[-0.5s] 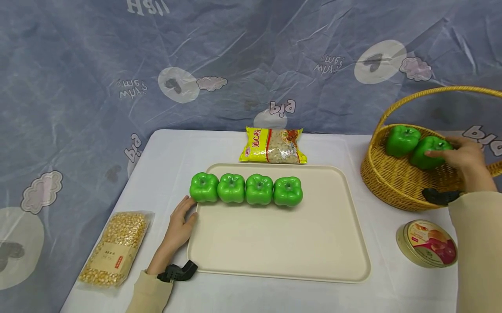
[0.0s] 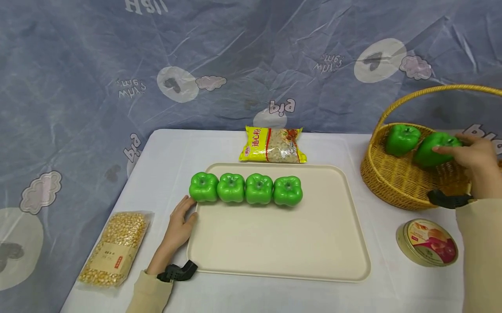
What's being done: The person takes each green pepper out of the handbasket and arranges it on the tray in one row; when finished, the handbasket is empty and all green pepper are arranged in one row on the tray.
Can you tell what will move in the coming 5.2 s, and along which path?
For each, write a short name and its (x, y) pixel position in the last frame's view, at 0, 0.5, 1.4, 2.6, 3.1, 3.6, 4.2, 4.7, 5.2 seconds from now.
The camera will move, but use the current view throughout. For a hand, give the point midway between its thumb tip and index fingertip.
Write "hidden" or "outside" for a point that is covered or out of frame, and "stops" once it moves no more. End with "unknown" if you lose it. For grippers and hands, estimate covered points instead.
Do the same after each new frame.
green bell pepper: (437, 150) (444, 148) (331, 185) (317, 191) stops

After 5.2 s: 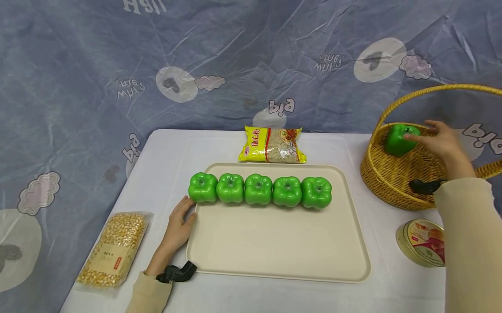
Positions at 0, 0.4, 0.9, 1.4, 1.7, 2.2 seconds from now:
green bell pepper: (402, 140) (402, 140) (402, 139) (407, 137) (419, 133) (432, 150)
right hand: (425, 126) (422, 129) (418, 131) (423, 130) (437, 125) (454, 144)

